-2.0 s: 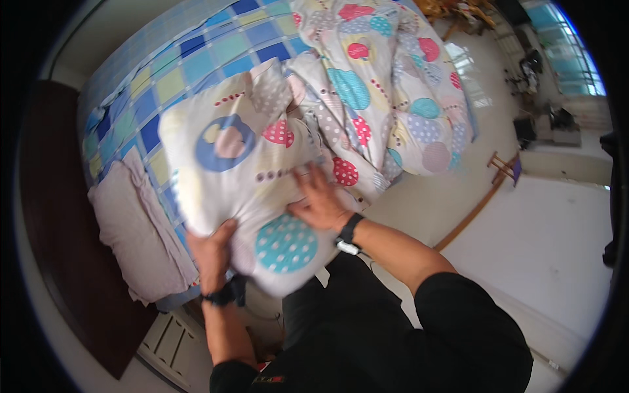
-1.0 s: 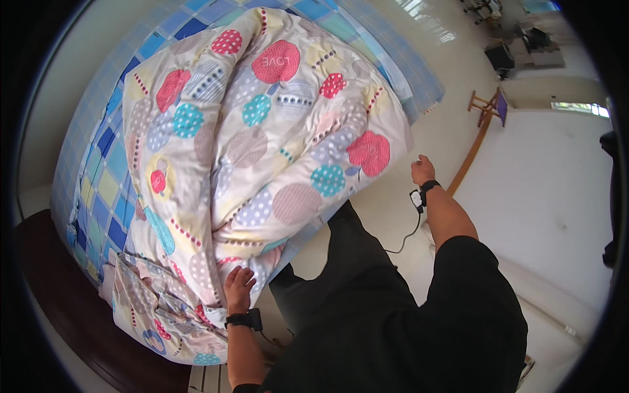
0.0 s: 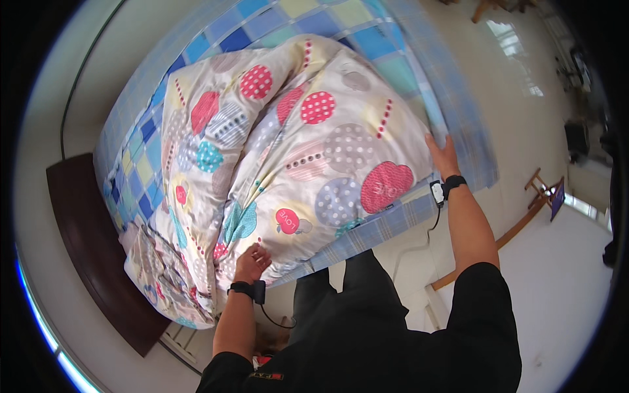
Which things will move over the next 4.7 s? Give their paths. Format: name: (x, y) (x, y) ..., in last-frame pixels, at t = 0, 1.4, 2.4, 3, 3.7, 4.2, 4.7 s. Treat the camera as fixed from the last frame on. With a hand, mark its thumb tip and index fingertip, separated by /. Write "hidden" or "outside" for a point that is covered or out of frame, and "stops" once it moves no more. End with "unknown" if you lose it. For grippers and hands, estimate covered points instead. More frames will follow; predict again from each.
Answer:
white quilt with colorful apple pattern: (280, 167) (247, 205) (262, 206) (230, 237) (198, 250) (191, 259) (192, 253)
left hand: (252, 242)/(257, 247) (300, 285)/(301, 272) (269, 314)/(269, 309) (219, 287)/(194, 298) (205, 320)/(212, 321) (182, 330)/(182, 326) (265, 378)/(268, 372)
right hand: (427, 137)/(445, 137) (328, 176)/(350, 132) (437, 163)/(438, 163) (456, 175)/(480, 175) (226, 304)/(212, 297) (232, 319)/(227, 315) (266, 253)/(259, 247)

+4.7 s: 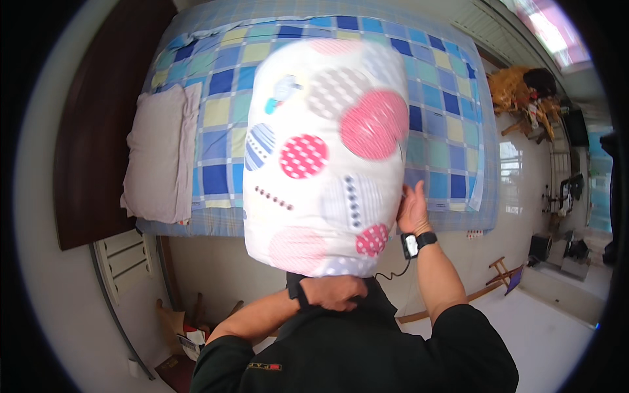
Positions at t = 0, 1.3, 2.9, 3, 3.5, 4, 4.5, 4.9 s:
white quilt with colorful apple pattern: (326, 157) (337, 151) hidden hidden (283, 133) stops
pillow with pale pink towel cover: (162, 155) (162, 155) (253, 112) (307, 100) (351, 125) (372, 109) (378, 107) (367, 127)
blue and green checkered bed sheet: (231, 113) (231, 113) (231, 113) (231, 113) (231, 113) (218, 86) (234, 68) (301, 32)
left hand: (360, 303)/(368, 294) (185, 207)/(187, 212) (215, 255)/(242, 224) (319, 256)/(341, 249) (255, 181)/(258, 183) (152, 180)/(155, 189) (229, 191)/(237, 188) (252, 141)/(260, 147)
right hand: (420, 181)/(393, 183) (383, 197)/(391, 171) (246, 11)/(257, 2) (393, 50)/(389, 38) (369, 160)/(388, 118) (363, 182)/(379, 142) (364, 182)/(381, 144) (434, 132)/(438, 130)

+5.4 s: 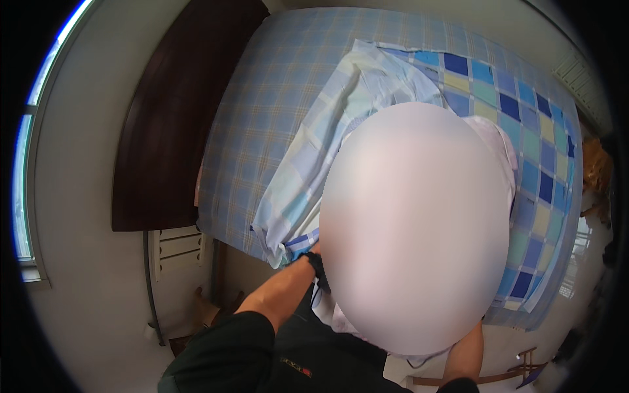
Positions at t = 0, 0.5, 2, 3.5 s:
white quilt with colorful apple pattern: (329, 305) (234, 60) (283, 140) (283, 140)
pillow with pale pink towel cover: (423, 226) (315, 148) (238, 112) (327, 137)
blue and green checkered bed sheet: (403, 88) (403, 88) (399, 183) (458, 231)
left hand: (359, 224)/(351, 211) (224, 153)/(233, 148) (190, 173)/(178, 162) (360, 243)/(352, 245)
right hand: (496, 276)/(487, 275) (395, 223)/(393, 217) (364, 190)/(365, 191) (516, 302)/(524, 300)

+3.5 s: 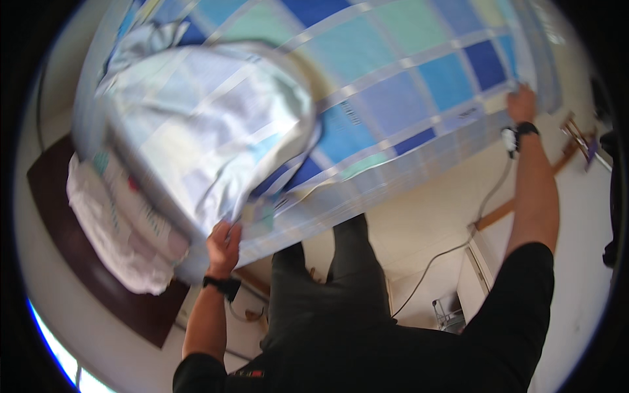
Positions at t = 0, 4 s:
blue and green checkered bed sheet: (310, 103) (387, 140)

